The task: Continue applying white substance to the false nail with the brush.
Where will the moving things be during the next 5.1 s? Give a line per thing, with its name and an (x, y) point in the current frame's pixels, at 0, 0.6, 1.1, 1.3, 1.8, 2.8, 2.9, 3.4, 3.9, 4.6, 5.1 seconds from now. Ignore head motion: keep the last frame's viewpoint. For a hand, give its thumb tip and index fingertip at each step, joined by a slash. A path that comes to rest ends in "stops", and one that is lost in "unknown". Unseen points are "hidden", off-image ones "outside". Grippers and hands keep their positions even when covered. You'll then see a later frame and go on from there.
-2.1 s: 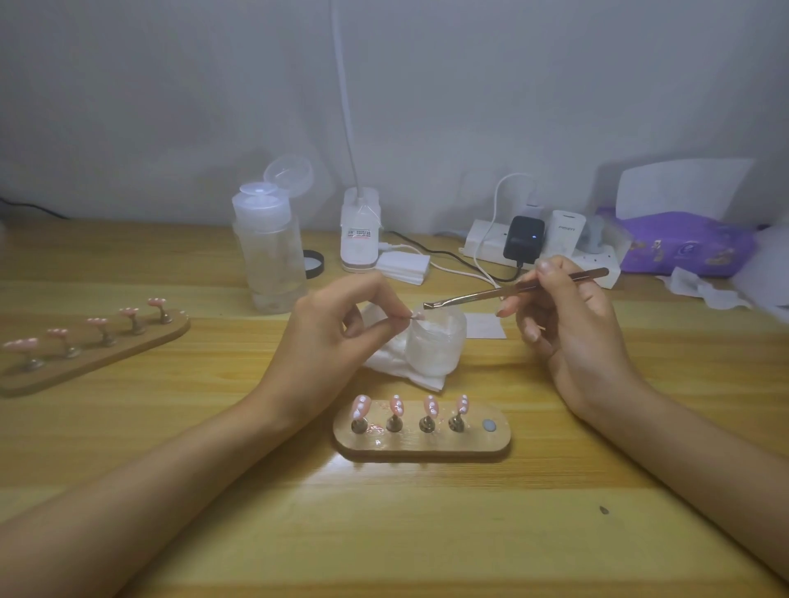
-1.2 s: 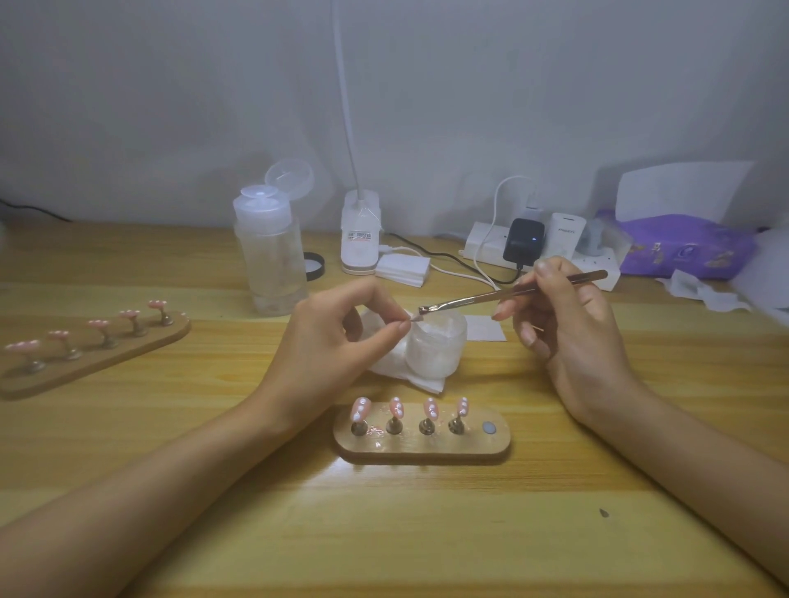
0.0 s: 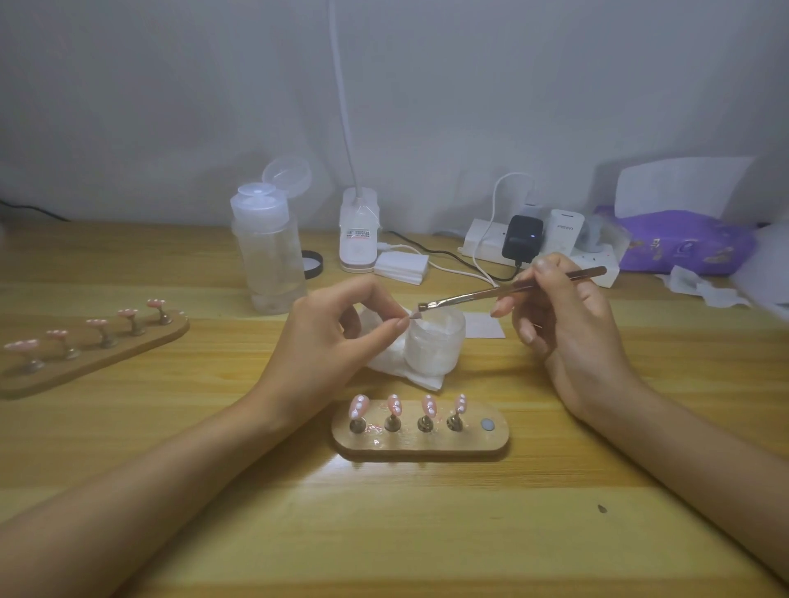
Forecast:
thin brown nail brush: (512, 289) (514, 286) (507, 294) (505, 292) (509, 289) (509, 296) (511, 292) (512, 295) (555, 273) (555, 258) (461, 259)
left hand: (406, 321)/(398, 329) (404, 322)/(396, 329) (399, 321)/(395, 325) (399, 320)/(396, 326) (400, 320)/(397, 326) (401, 323)/(395, 327) (400, 324)/(397, 327) (401, 322)/(397, 326) (401, 322)/(397, 326) (401, 319)/(397, 323) (399, 310)/(369, 305)
right hand: (534, 257)/(528, 282) (535, 256)/(529, 283) (526, 259)/(521, 286) (527, 255)/(520, 285) (531, 254)/(523, 284) (526, 262)/(521, 289) (533, 259)/(526, 286) (533, 261)/(526, 288) (565, 247)/(556, 261) (579, 225)/(558, 245) (413, 312)/(444, 270)

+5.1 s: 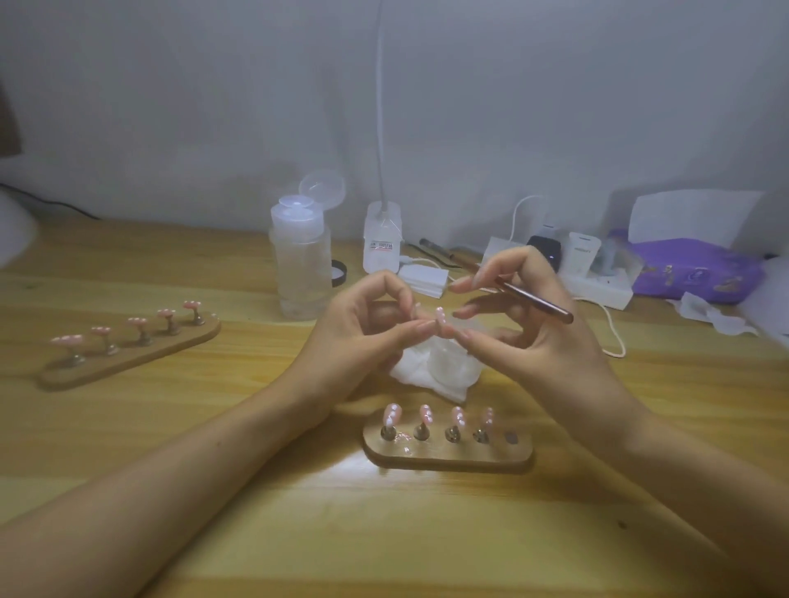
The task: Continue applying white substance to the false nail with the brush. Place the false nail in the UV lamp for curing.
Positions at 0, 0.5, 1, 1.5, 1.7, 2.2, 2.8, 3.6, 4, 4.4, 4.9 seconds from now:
thin brown nail brush: (498, 280) (491, 272) (569, 382) (664, 339) (683, 336) (463, 320) (363, 374) (698, 375) (694, 376) (700, 383) (703, 381)
small pink dotted false nail on metal peg: (440, 319) (453, 317) (519, 428) (517, 432) (517, 432) (517, 432) (517, 432) outside outside stops
oval wooden nail stand: (448, 443) (448, 443) (448, 443) (448, 443) (448, 443) (448, 443) (453, 443) outside outside stops
left hand: (434, 324)/(404, 318) (424, 306)/(407, 320) (370, 268)/(383, 317) (350, 244)/(360, 290) (373, 221)/(378, 274) (445, 275)/(470, 302) (424, 332)/(398, 360) (725, 340)/(714, 364) (715, 339)/(705, 364) (724, 344)/(714, 370) (725, 344)/(717, 371)
right hand: (449, 327)/(481, 289) (442, 321)/(481, 283) (510, 433)/(552, 401) (639, 318)/(640, 350) (673, 313)/(678, 365) (453, 363)/(433, 319) (520, 472)/(505, 423) outside outside unknown

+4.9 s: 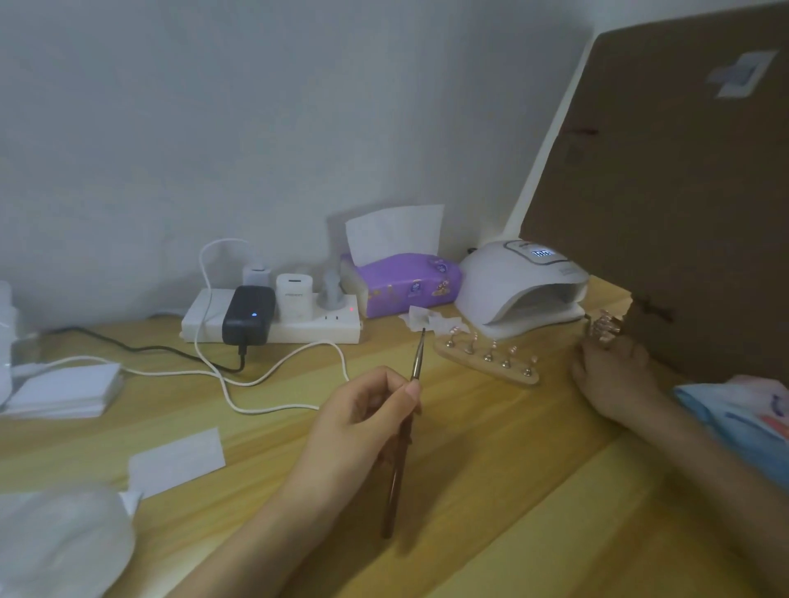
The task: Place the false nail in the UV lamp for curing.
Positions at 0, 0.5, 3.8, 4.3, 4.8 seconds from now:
thin brown nail brush: (406, 432) (407, 434) (409, 437) (307, 541) (127, 438)
left hand: (417, 383)/(415, 415) (418, 384)/(416, 417) (416, 391)/(413, 423) (284, 414)/(286, 477) unknown
right hand: (577, 356)/(593, 337) (573, 351)/(591, 358) unknown

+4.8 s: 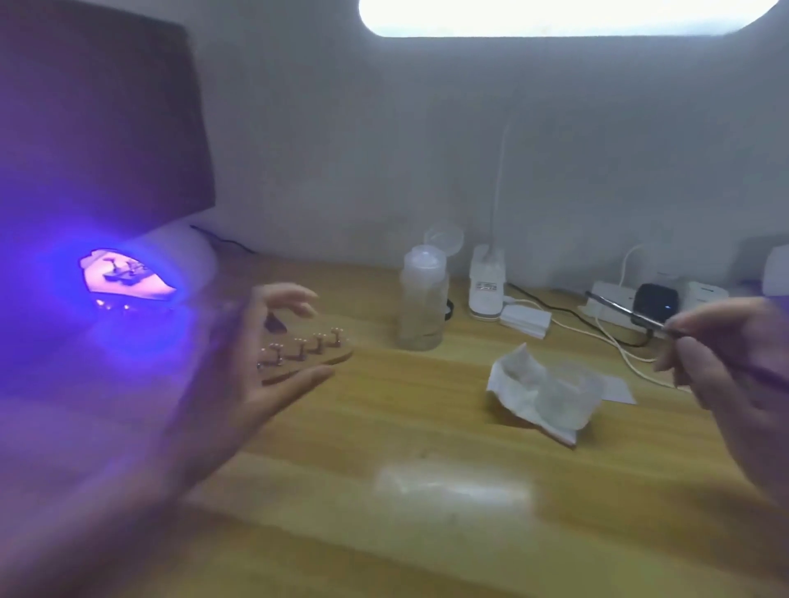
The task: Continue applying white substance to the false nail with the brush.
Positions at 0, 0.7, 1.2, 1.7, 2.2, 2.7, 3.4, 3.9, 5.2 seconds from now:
thin brown nail brush: (693, 340) (698, 342) (669, 362) (698, 360) (643, 356) (654, 359) (663, 363) (648, 364) (654, 362)
oval wooden nail stand: (291, 363) (422, 480) (592, 525) stops
large pink dotted false nail on metal peg: (331, 389) (388, 448) (556, 479) (576, 470) (559, 334) (552, 356) (565, 370) (574, 370) (571, 371)
left hand: (346, 375)/(321, 308) (389, 503)/(396, 393) (538, 504)/(542, 465) (563, 470)/(541, 469) (553, 345)/(550, 344) (538, 360)/(535, 359) (550, 375)/(540, 377) (562, 377)/(548, 382) (550, 381)/(541, 383)
right hand: (704, 335)/(683, 319) (687, 339)/(679, 330) (679, 348)/(674, 357) (699, 333)/(717, 360) (628, 331)/(650, 360) (653, 330)/(671, 358) (676, 337)/(693, 366) (660, 338)/(671, 364) (670, 335)/(676, 364)

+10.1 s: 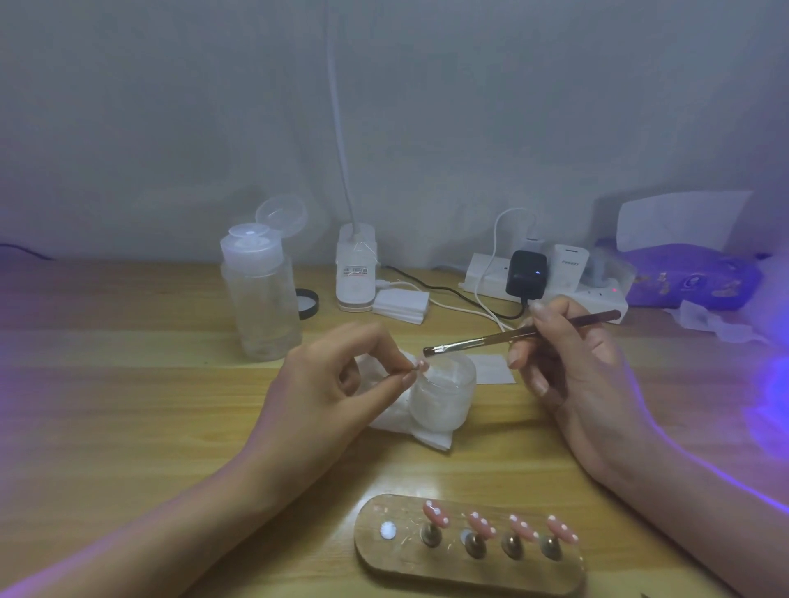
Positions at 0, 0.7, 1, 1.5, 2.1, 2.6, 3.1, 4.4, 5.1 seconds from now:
thin brown nail brush: (521, 333) (515, 339) (514, 338) (523, 342) (555, 335) (535, 333) (518, 339) (527, 339) (529, 340)
left hand: (420, 377)/(400, 384) (421, 383)/(407, 385) (420, 383)/(405, 383) (418, 382)/(405, 387) (404, 372)/(396, 379) (420, 375)/(400, 379) (424, 375)/(403, 379) (423, 375)/(403, 380) (416, 375)/(404, 384)
right hand: (535, 301)/(542, 334) (528, 303)/(536, 336) (525, 301)/(531, 334) (533, 308)/(536, 337) (564, 298)/(569, 333) (553, 298)/(552, 331) (530, 306)/(529, 334) (534, 304)/(540, 336) (536, 303)/(540, 334)

